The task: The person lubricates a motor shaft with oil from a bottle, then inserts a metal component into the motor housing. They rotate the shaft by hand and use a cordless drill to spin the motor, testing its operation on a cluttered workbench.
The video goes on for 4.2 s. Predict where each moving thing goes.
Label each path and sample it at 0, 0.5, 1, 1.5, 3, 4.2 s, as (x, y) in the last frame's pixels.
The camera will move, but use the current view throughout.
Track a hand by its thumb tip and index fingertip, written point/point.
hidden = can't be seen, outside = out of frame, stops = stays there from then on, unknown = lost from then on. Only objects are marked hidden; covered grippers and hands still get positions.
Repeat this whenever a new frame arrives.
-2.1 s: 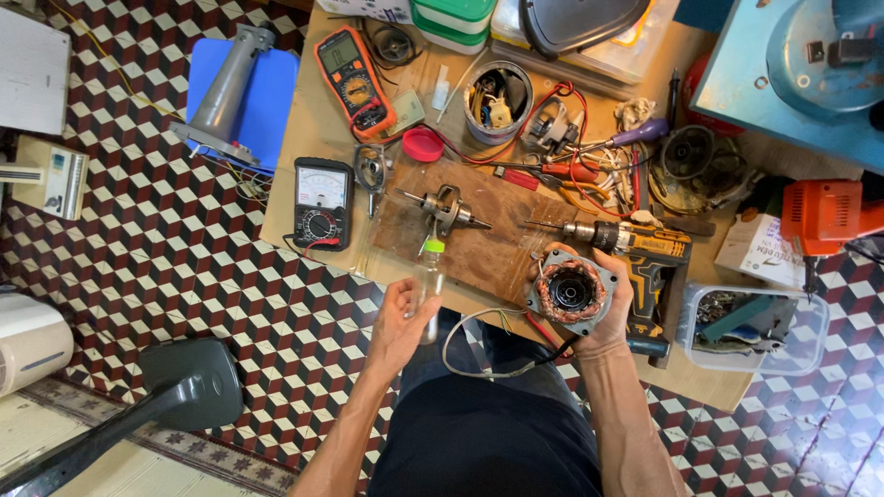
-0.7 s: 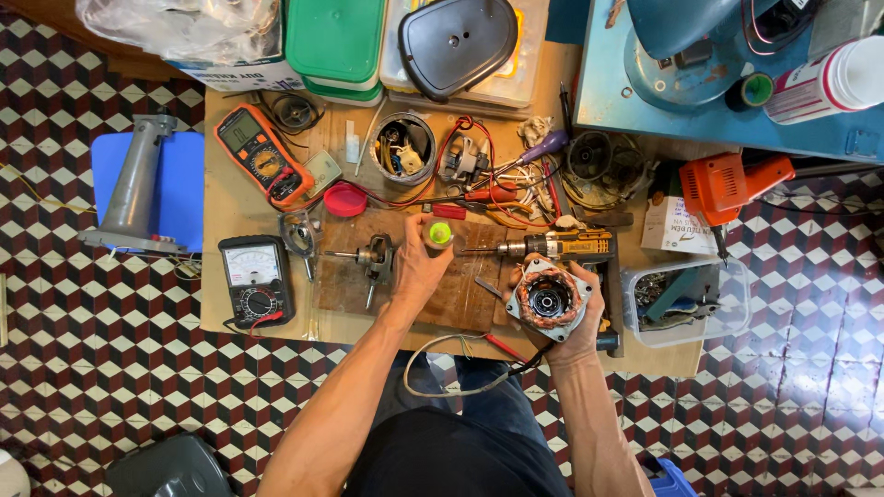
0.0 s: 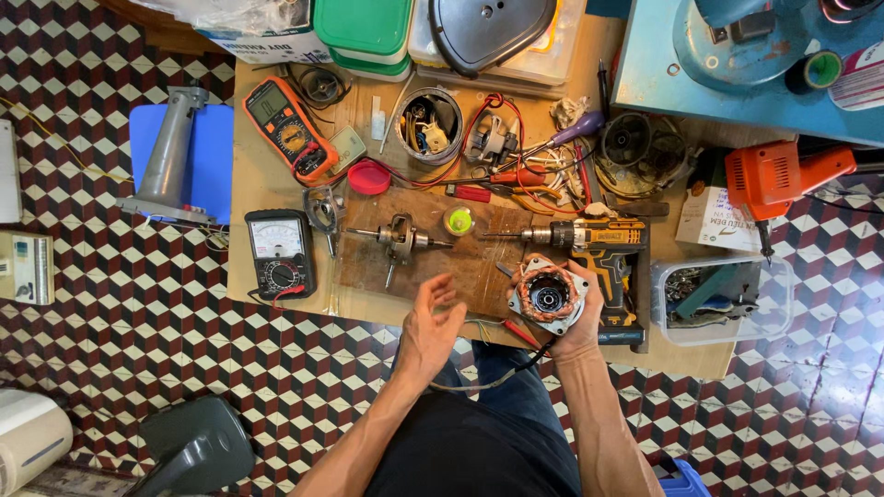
motor housing with copper windings: (548, 295) (523, 305) (511, 312) (510, 302) (498, 301) (486, 301)
round metal motor end cap: (399, 239) (399, 239) (401, 247) (409, 290) (452, 307) (438, 306)
rotor with steel shaft: (418, 240) (418, 240) (408, 246) (416, 307) (356, 351) (346, 370)
left hand: (459, 311)/(443, 283) (385, 240)/(384, 239) (367, 237)/(381, 231) (362, 279)/(395, 268) (415, 312)/(427, 290) (395, 310)/(413, 288)
right hand: (576, 262)/(533, 258) (547, 273)/(508, 272) (534, 283)/(498, 280) (532, 272)/(497, 267) (517, 264)/(477, 256) (499, 265)/(463, 256)

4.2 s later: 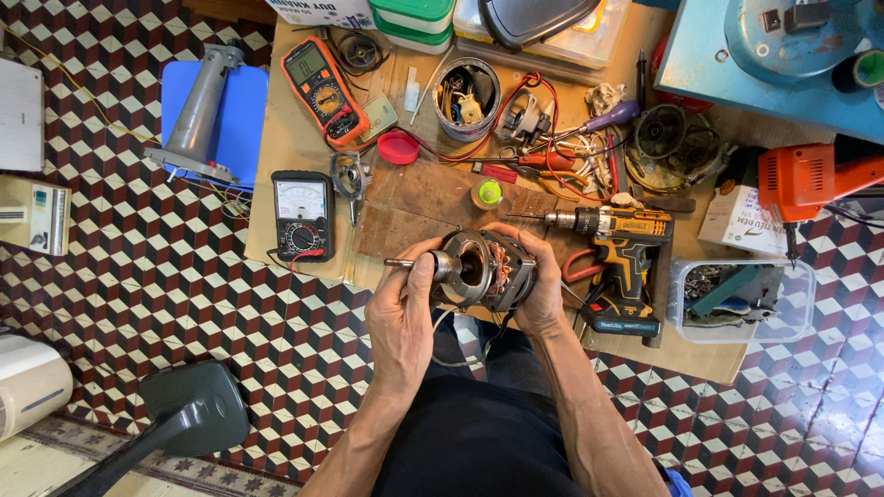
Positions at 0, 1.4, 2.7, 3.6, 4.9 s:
motor housing with copper windings: (510, 272) (516, 257) (523, 235) (536, 234) (545, 234)
round metal motor end cap: (464, 268) (489, 254) (502, 251) (500, 222) (494, 191)
rotor with steel shaft: (405, 262) (433, 219) (444, 169) (450, 155) (501, 192)
left hand: (425, 260)/(442, 245) (457, 229)/(462, 223) (523, 279)/(477, 209) (524, 238)/(448, 115) (503, 193)/(452, 156)
right hand: (528, 234)/(489, 226) (547, 211)/(498, 200) (543, 226)/(513, 197) (564, 224)/(525, 189) (576, 221)/(534, 198)

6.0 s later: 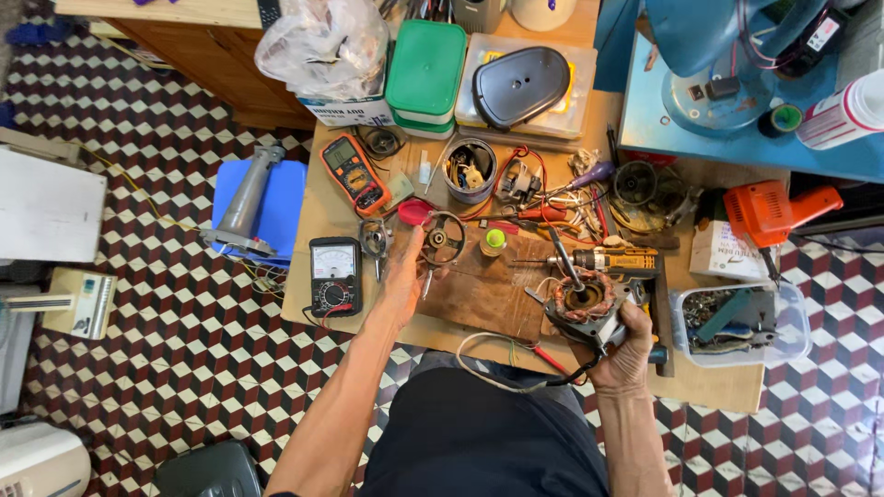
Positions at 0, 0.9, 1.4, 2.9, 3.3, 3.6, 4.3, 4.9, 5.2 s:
clear oil bottle with green cap: (492, 244) (492, 244) (507, 240) (418, 280) stops
motor housing with copper windings: (587, 309) (590, 359) (604, 374) (584, 361) (581, 360) (581, 361) (580, 358) stops
round metal motor end cap: (441, 239) (466, 263) stops
rotor with steel shaft: (568, 265) (594, 313) (610, 328) (588, 313) (584, 310) (583, 309) (582, 308) stops
left hand: (416, 233)/(434, 237) (442, 260)/(436, 255) (522, 261)/(514, 225) (431, 304)/(422, 292) (428, 304)/(420, 297) stops
right hand: (627, 305)/(595, 276) (638, 366)/(601, 326) (656, 389)/(616, 341) (629, 369)/(599, 327) (628, 369)/(594, 327) (628, 368)/(596, 327) (625, 365)/(596, 322) stops

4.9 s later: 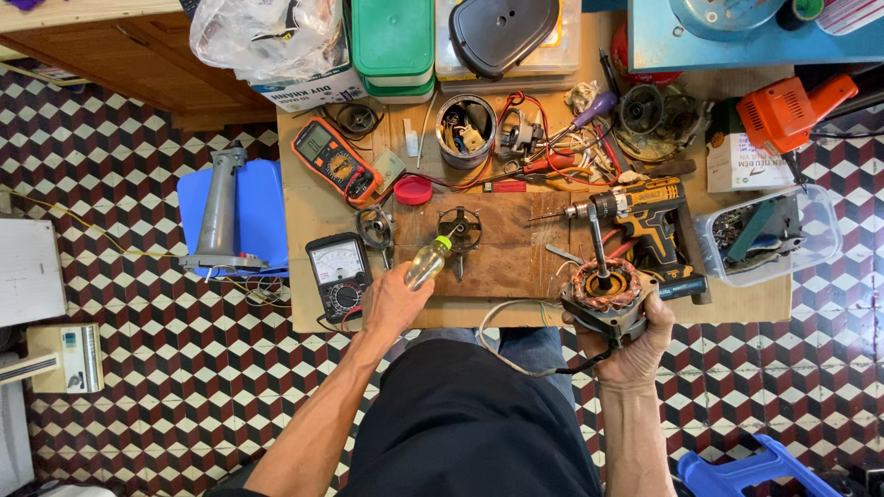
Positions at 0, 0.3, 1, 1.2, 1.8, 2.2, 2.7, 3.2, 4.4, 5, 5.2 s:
clear oil bottle with green cap: (427, 264) (428, 263) (429, 262) (428, 262) (426, 263) (446, 272) (496, 293) (496, 287) (500, 294) (450, 278) (399, 256)
motor housing with copper windings: (605, 300) (603, 298) (602, 297) (601, 296) (599, 296) (593, 284) (579, 271) (578, 270) (574, 274) (588, 280) (607, 285)
rotor with steel shaft: (598, 247) (596, 246) (594, 246) (593, 245) (590, 245) (582, 228) (561, 213) (560, 211) (553, 217) (580, 225) (601, 228)
left hand: (430, 282)/(417, 281) (430, 281)/(417, 280) (430, 281)/(418, 281) (430, 280)/(419, 281) (430, 280)/(415, 278) (450, 297)/(428, 260) (495, 317)/(486, 268) (494, 309)/(482, 264) (497, 316)/(481, 272) (461, 302)/(437, 266) (424, 269)/(394, 248)
right hand: (656, 297)/(613, 259) (655, 296)/(615, 259) (653, 295)/(609, 260) (652, 293)/(608, 258) (649, 291)/(604, 255) (640, 278)/(603, 247) (620, 261)/(586, 241) (618, 262)/(582, 241) (610, 264)/(574, 246) (634, 269)/(597, 247) (654, 278)/(619, 249)

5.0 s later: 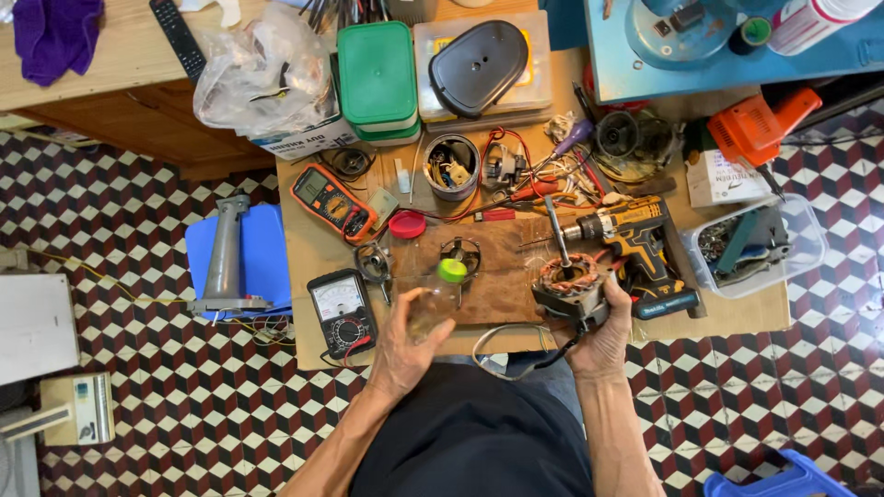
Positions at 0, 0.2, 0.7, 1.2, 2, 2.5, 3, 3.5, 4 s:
clear oil bottle with green cap: (437, 298) (388, 281) (403, 264) (416, 241) stops
motor housing with copper windings: (572, 293) (590, 296) (605, 305) (594, 308) (605, 292) (596, 282) (567, 261) (550, 251) (548, 247)
round metal motor end cap: (460, 254) (460, 254) (460, 254) (460, 254) (490, 251) (496, 214) (494, 185) (488, 168) (489, 168)
rotor with steel shaft: (559, 240) (580, 241) (597, 251) (570, 266) (579, 257) (567, 254) (528, 231) (507, 222) (507, 217)
left hand: (450, 321)/(426, 287) (417, 292)/(387, 274) (429, 265)/(401, 250) (450, 296)/(434, 288) (473, 266)/(476, 253) (480, 238)/(474, 233) (486, 216)/(466, 206) (484, 208)/(462, 193) (484, 209)/(463, 195)
right hand: (613, 279)/(578, 260) (633, 286)/(600, 261) (652, 297)/(612, 269) (631, 300)/(597, 281) (640, 281)/(600, 271) (629, 271)/(594, 267) (588, 243)/(564, 244) (563, 230)/(542, 235) (562, 224)/(538, 231)

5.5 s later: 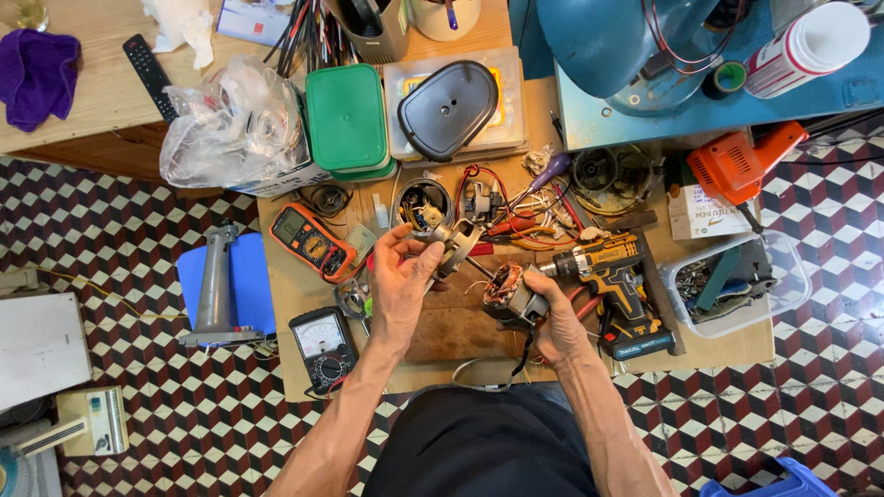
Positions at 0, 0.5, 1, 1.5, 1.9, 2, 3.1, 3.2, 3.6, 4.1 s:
motor housing with copper windings: (515, 298) (523, 292) (523, 292) (534, 287) (522, 286) (520, 285) (512, 286) (513, 285) (507, 302) (507, 307)
round metal motor end cap: (457, 247) (461, 245) (497, 274) (508, 269) (495, 267) (489, 268) (480, 273) (481, 270) (483, 289) (486, 290)
rotor with steel shaft: (481, 268) (488, 264) (453, 244) (465, 230) (449, 235) (443, 239) (440, 246) (439, 245) (450, 263) (453, 257)
left hand: (441, 253)/(418, 225) (446, 231)/(456, 230) (474, 264)/(482, 245) (485, 268)/(490, 230) (461, 263)/(477, 231) (455, 257)/(476, 237) (470, 264)/(481, 237) (471, 269)/(474, 242) (469, 278)/(478, 272) (471, 285)/(484, 264)
right hand: (533, 277)/(513, 274) (540, 274)/(521, 273) (533, 265)/(508, 256) (553, 262)/(519, 253) (515, 287)/(531, 238) (500, 295)/(528, 239) (545, 289)/(555, 245) (565, 265)/(565, 238) (530, 257)/(526, 262) (531, 280)/(529, 268)

